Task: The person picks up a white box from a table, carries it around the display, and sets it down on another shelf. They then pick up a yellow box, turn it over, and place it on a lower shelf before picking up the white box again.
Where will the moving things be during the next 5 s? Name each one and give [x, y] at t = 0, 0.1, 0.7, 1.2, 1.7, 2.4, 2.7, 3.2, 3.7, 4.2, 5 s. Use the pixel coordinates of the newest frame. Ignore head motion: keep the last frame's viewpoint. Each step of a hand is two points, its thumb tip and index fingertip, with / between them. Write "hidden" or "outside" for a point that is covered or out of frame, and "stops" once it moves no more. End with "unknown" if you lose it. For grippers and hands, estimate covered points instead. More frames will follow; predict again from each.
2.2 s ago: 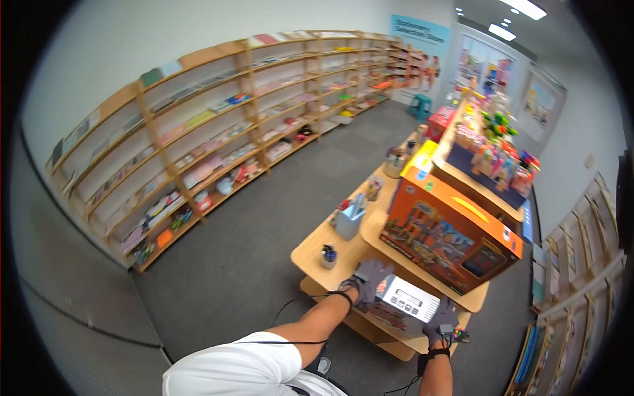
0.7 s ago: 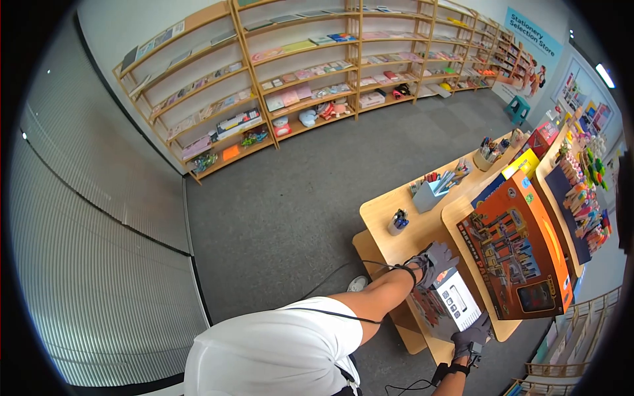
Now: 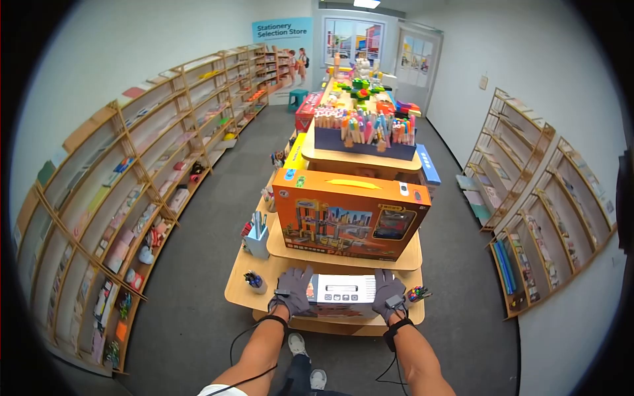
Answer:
white toy box with handle: [341, 294] [342, 294] [342, 293] [341, 293] [341, 293] [340, 293] [335, 292] [326, 295] [310, 290] [307, 284] [303, 279]
left hand: [308, 297]/[308, 267] [308, 297]/[309, 268] [308, 295]/[310, 269] [307, 297]/[309, 269] [306, 295]/[308, 268] [306, 295]/[312, 267] [306, 293]/[307, 265] [293, 300]/[300, 283] [189, 325]/[192, 327] [160, 390]/[161, 389] [176, 241]/[179, 242]
right hand: [378, 294]/[382, 268] [378, 296]/[382, 270] [379, 294]/[382, 269] [377, 293]/[381, 269] [378, 290]/[380, 269] [379, 284]/[379, 267] [367, 294]/[375, 273] [312, 302]/[317, 271] [316, 297]/[322, 270] [316, 291]/[321, 263] [292, 296]/[316, 272]

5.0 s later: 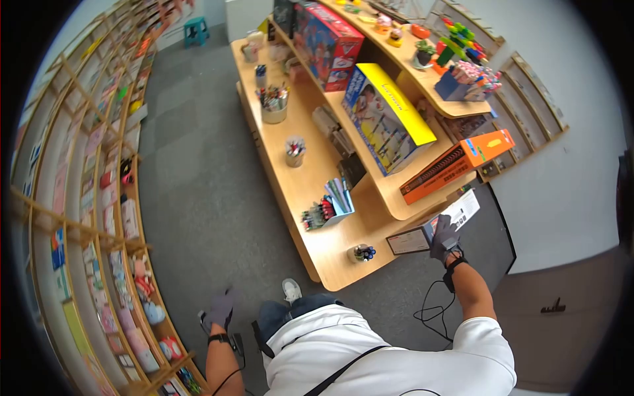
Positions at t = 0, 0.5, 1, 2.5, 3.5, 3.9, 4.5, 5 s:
left hand: [234, 290]/[229, 285] [202, 314]/[203, 315] [190, 265]/[191, 268] [203, 259]/[204, 258] [199, 269]/[199, 270] [200, 268]/[200, 268] [199, 264]/[199, 265] [197, 251]/[197, 254]
right hand: [436, 246]/[446, 215] [405, 253]/[430, 224] [403, 250]/[428, 223] [402, 249]/[428, 227] [400, 250]/[428, 226] [401, 251]/[429, 225] [405, 246]/[429, 223] [406, 236]/[421, 226]

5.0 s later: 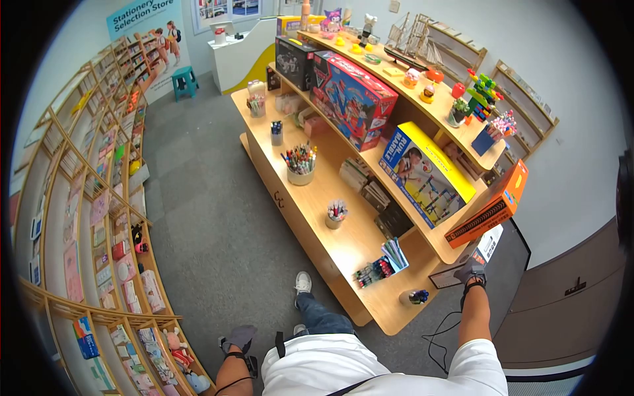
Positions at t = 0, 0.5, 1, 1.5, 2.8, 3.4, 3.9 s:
white toy box with handle: [473, 257] [473, 258] [473, 257] [473, 258] [473, 258] [477, 255] [489, 262]
left hand: [255, 329]/[253, 331] [257, 342]/[254, 340] [260, 351]/[257, 351] [259, 350]/[256, 349] [260, 354]/[257, 352] [265, 355]/[262, 354] [314, 355]/[306, 351]
right hand: [456, 275]/[465, 263] [455, 278]/[464, 266] [455, 278]/[465, 264] [454, 279]/[464, 264] [457, 278]/[465, 263] [459, 277]/[466, 265] [451, 314]/[463, 297]

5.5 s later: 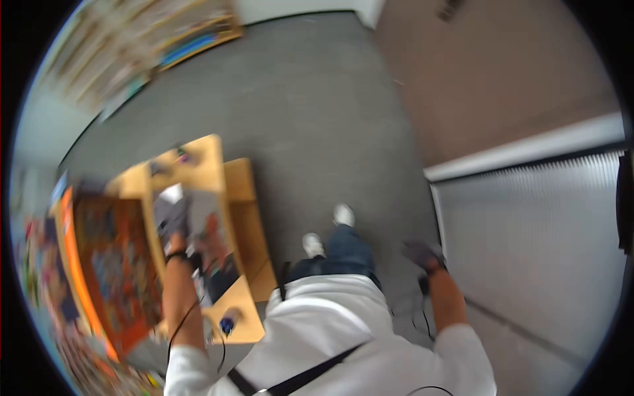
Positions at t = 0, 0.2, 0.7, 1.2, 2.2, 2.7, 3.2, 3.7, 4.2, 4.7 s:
white toy box with handle: [195, 243] [198, 233] [198, 213] [172, 207] [169, 209] [166, 204] [166, 207] [162, 195] [165, 205] [165, 229]
left hand: [207, 181]/[190, 175] [188, 192]/[158, 186] [186, 190]/[154, 180] [182, 190]/[150, 190] [177, 188]/[154, 218] [172, 178]/[156, 216] [176, 176]/[161, 220] [169, 169]/[155, 210] [179, 176]/[154, 210] [176, 172]/[150, 202]
right hand: [402, 252]/[403, 245] [394, 210]/[394, 207] [344, 87]/[341, 76] [330, 87]/[332, 87] [266, 43]/[269, 44] [257, 29]/[259, 31] [247, 31]/[247, 32] [253, 33]/[254, 34] [222, 43]/[220, 47] [169, 97]/[155, 109]

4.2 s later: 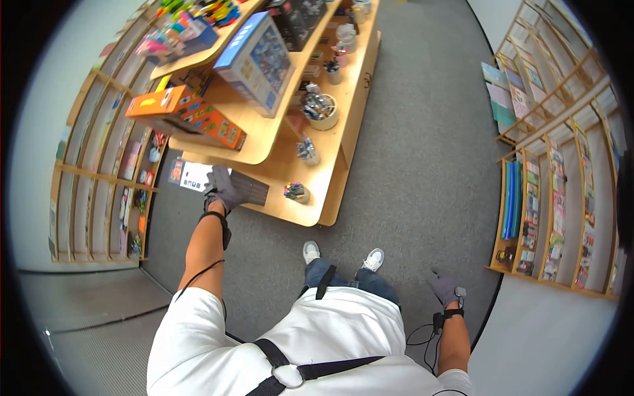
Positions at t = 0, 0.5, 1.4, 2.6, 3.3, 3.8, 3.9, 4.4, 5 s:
white toy box with handle: [215, 182] [194, 184] [202, 183] [207, 178] [219, 179] [218, 180] [216, 180] [206, 180] [192, 176]
left hand: [247, 196]/[223, 164] [228, 206]/[220, 168] [190, 185]/[186, 161] [189, 180]/[190, 158] [183, 179]/[188, 164] [175, 183]/[182, 170] [175, 183]/[182, 170] [171, 184]/[180, 174] [138, 186]/[146, 181]
right hand: [428, 278]/[433, 269] [305, 221]/[309, 194] [212, 202]/[204, 171] [214, 198]/[205, 166] [218, 201]/[217, 162] [220, 197]/[221, 161] [217, 198]/[217, 161] [187, 188]/[190, 157] [168, 184]/[172, 158]

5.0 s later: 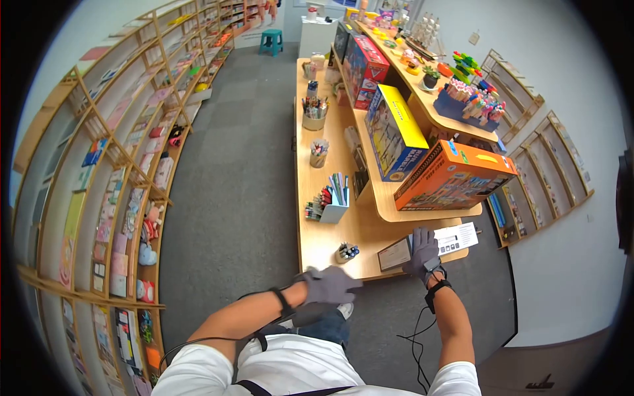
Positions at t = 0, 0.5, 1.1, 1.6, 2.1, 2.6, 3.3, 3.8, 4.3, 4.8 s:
small cup of dark blue pens: [346, 253] [346, 253] [346, 253] [346, 253] [348, 252] [362, 224] [365, 219] stops
light blue pen organizer: [330, 201] [330, 201] [330, 201] [330, 201] [330, 201] [330, 201] [330, 201] [333, 203] [344, 190] [350, 191]
left hand: [350, 297]/[356, 282] [215, 316]/[211, 311] [232, 323]/[226, 317] [225, 333]/[220, 331] [219, 341]/[213, 340] [214, 347]/[209, 346] [176, 277]/[178, 275] [178, 237]/[178, 238] [183, 202]/[182, 204] [182, 186]/[181, 189]
right hand: [406, 266]/[418, 230] [406, 264]/[416, 228] [409, 261]/[421, 231] [361, 285]/[374, 256] [337, 254]/[353, 247] [351, 227]/[359, 226] [321, 245]/[325, 250] [318, 220]/[319, 220] [329, 198]/[326, 197] [331, 195]/[329, 195]

